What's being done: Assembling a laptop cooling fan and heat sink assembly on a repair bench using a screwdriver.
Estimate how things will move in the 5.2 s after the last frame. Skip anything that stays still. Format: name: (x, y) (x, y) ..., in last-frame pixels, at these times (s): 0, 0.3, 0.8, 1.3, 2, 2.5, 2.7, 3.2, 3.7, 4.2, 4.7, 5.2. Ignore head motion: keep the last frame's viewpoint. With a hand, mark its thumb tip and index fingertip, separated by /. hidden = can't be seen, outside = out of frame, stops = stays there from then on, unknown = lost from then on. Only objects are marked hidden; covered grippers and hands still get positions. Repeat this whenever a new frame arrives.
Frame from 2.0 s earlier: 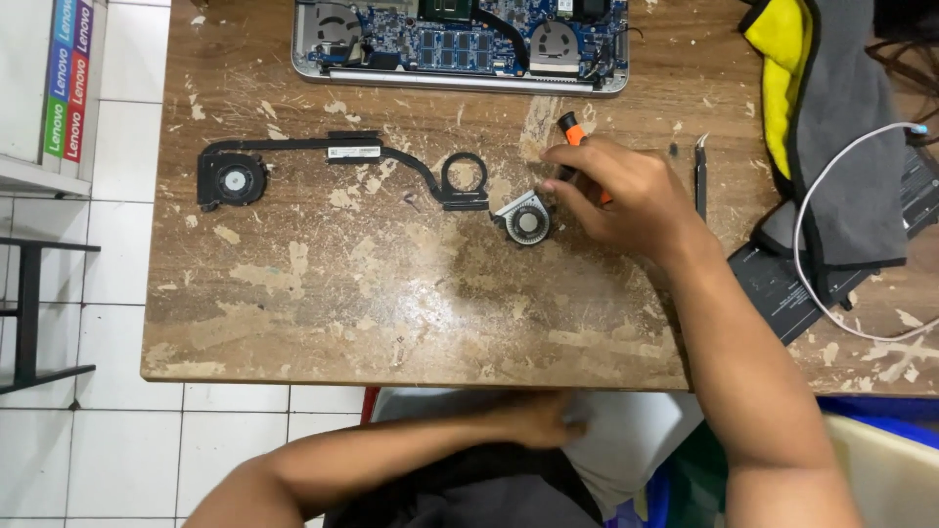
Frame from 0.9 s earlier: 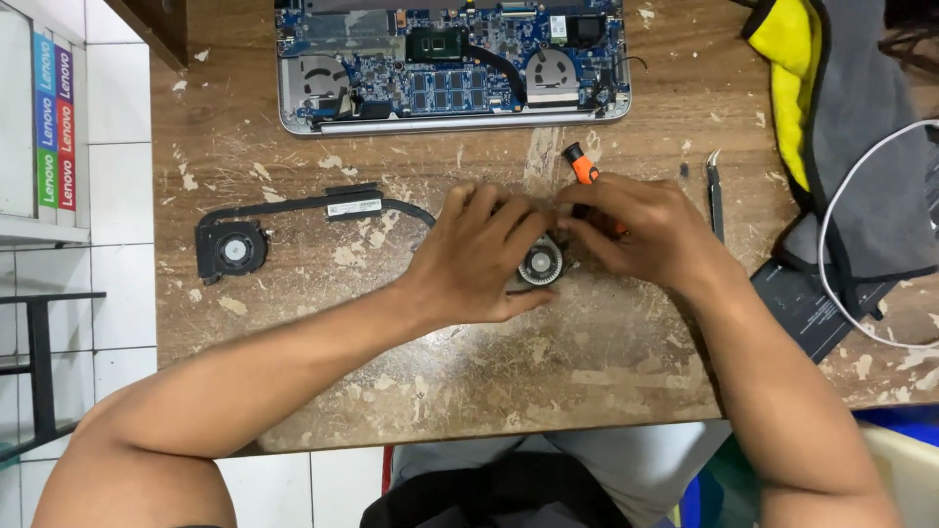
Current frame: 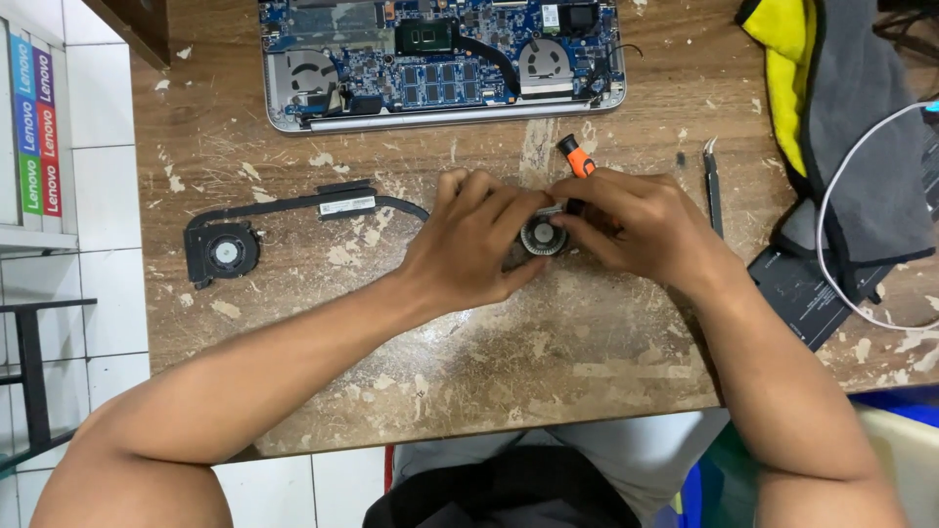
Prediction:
small black cleaning brush: (575, 207) (574, 206) (573, 209) (573, 210) (572, 211) (579, 202) (575, 204) (581, 235) (584, 234) (582, 235) (567, 240) (567, 222)
left hand: (544, 258)/(544, 201) (542, 260)/(544, 203) (544, 261)/(543, 211) (543, 262)/(545, 214) (541, 247)/(541, 219) (547, 266)/(539, 211) (547, 274)/(540, 206) (549, 267)/(539, 210) (549, 267)/(532, 223) (547, 268)/(531, 220) (545, 269)/(534, 219) (546, 267)/(544, 200)
right hand: (556, 218)/(546, 192) (560, 218)/(544, 192) (559, 221)/(545, 195) (559, 224)/(544, 197) (560, 225)/(546, 198) (561, 214)/(548, 189) (560, 223)/(560, 192) (561, 244)/(566, 237) (562, 248)/(569, 243) (556, 252)/(569, 246) (549, 251)/(567, 245) (555, 231)/(570, 233)

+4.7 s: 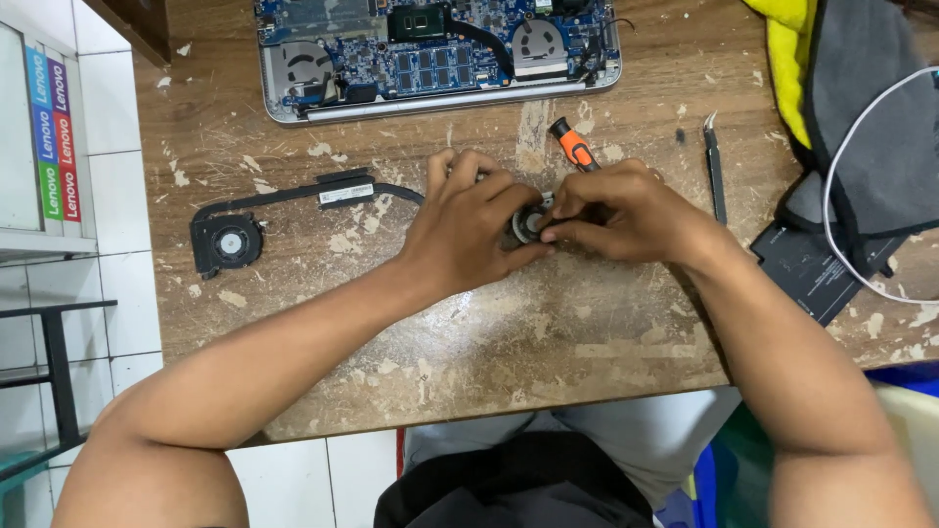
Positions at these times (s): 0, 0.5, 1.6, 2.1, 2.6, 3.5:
small black cleaning brush: (565, 220) (565, 202) (575, 206) (576, 201) (573, 203) (572, 194)
left hand: (545, 251)/(532, 201) (545, 248)/(540, 181) stops
right hand: (547, 232)/(565, 225) (552, 211)/(567, 212) (550, 210)/(566, 204) (547, 215)/(565, 209) (550, 213)/(571, 211) (551, 205)/(564, 202)

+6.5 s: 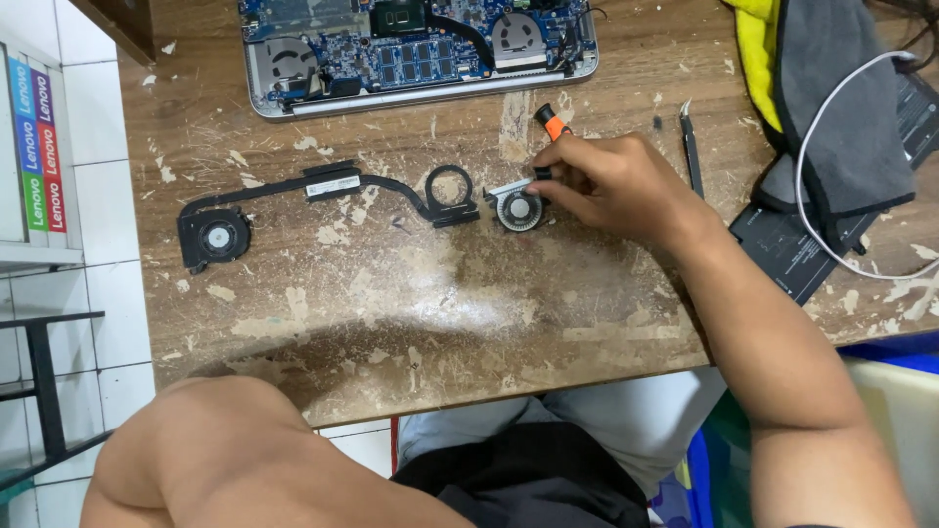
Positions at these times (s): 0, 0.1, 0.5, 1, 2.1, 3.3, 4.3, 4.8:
small laptop cooling fan: (518, 207) (518, 207) (518, 207) (518, 207) (518, 215) (514, 215) (512, 222) (511, 225)
small black cleaning brush: (544, 173) (546, 172) (545, 172) (542, 173) (551, 183) (556, 193) hidden hidden
right hand: (538, 192)/(537, 169) (537, 192)/(537, 168) (536, 196)/(540, 168) (537, 197)/(541, 170) (535, 196)/(543, 179) (529, 203)/(526, 198) (500, 224)/(495, 216) (507, 212)/(501, 207)

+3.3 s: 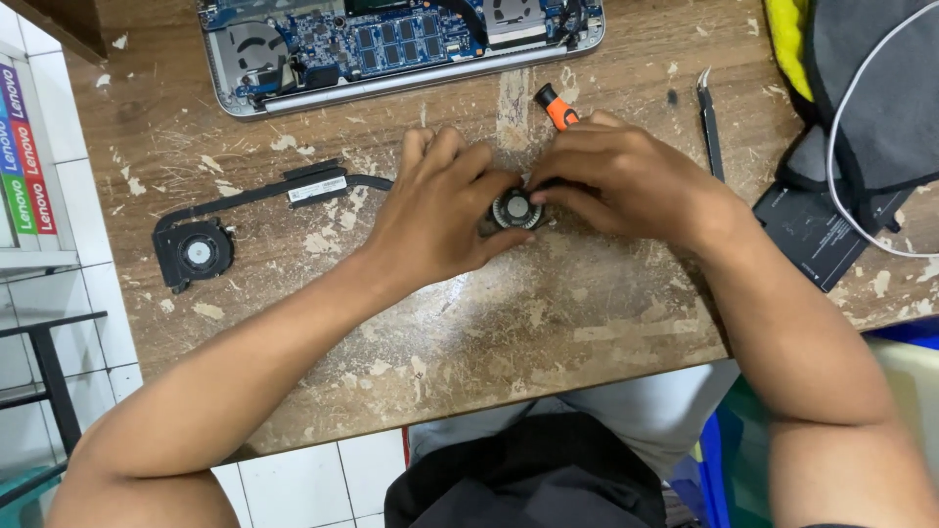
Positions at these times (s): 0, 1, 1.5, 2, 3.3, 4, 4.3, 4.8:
small black cleaning brush: (560, 185) hidden hidden hidden hidden (544, 175) (564, 193) (554, 209)
left hand: (525, 236)/(508, 185) (522, 238)/(533, 136) (524, 242)/(530, 126) (519, 235)/(524, 148) (515, 235)/(521, 150) (521, 240)/(522, 136) (524, 239)/(517, 156) (516, 240)/(508, 177)
right hand: (532, 197)/(527, 191) (500, 221)/(494, 213) (507, 207)/(501, 202) (526, 225)/(526, 218) (509, 223)/(498, 222) (521, 182)/(517, 176) (540, 206)/(534, 205) (523, 228)/(514, 224)

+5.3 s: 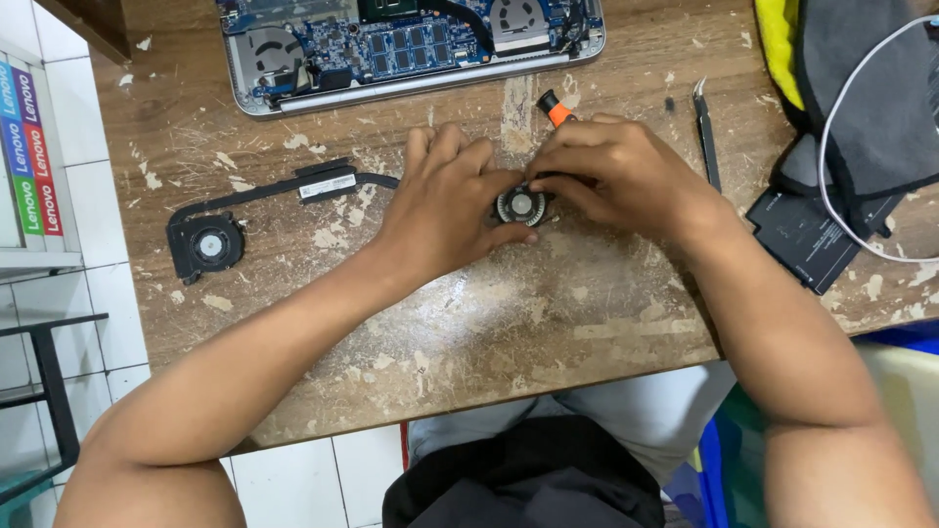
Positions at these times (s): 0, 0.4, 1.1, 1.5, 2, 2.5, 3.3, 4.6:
small black cleaning brush: (560, 177) (571, 199) (578, 161) (583, 138) (574, 141) (600, 133) (587, 177) (610, 158)
left hand: (531, 238)/(515, 183) (525, 237)/(515, 185) (522, 241)/(516, 172) (531, 243)/(521, 173) (528, 242)/(525, 179) (547, 221)/(551, 195) (549, 230)/(552, 212) (542, 216)/(542, 202)
right hand: (534, 184)/(526, 177) (540, 212)/(531, 208) (518, 197)/(507, 194) (554, 140)/(565, 136) (550, 159)/(554, 149) (581, 141)/(581, 142) (554, 197)/(558, 187) (574, 182)/(581, 170)

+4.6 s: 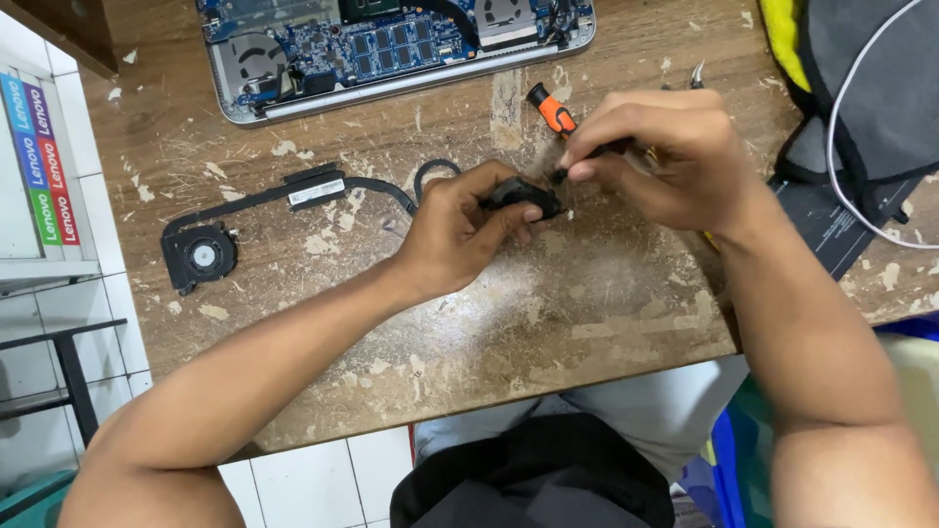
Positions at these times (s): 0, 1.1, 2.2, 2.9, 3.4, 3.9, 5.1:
small black cleaning brush: (599, 153) (594, 151) (575, 139) (606, 120) (596, 170) (587, 169) (578, 154)
left hand: (534, 215)/(533, 199) (527, 198)/(525, 190) (535, 201)/(512, 186) (528, 204)/(494, 194) (530, 213)/(524, 185) (529, 208)/(510, 182) (533, 206)/(511, 188)
right hand: (562, 179)/(569, 167) (561, 173)/(569, 167) (543, 161)/(545, 156) (578, 125)/(587, 119) (566, 179)/(572, 170) (555, 184)/(565, 177) (540, 172)/(553, 172)

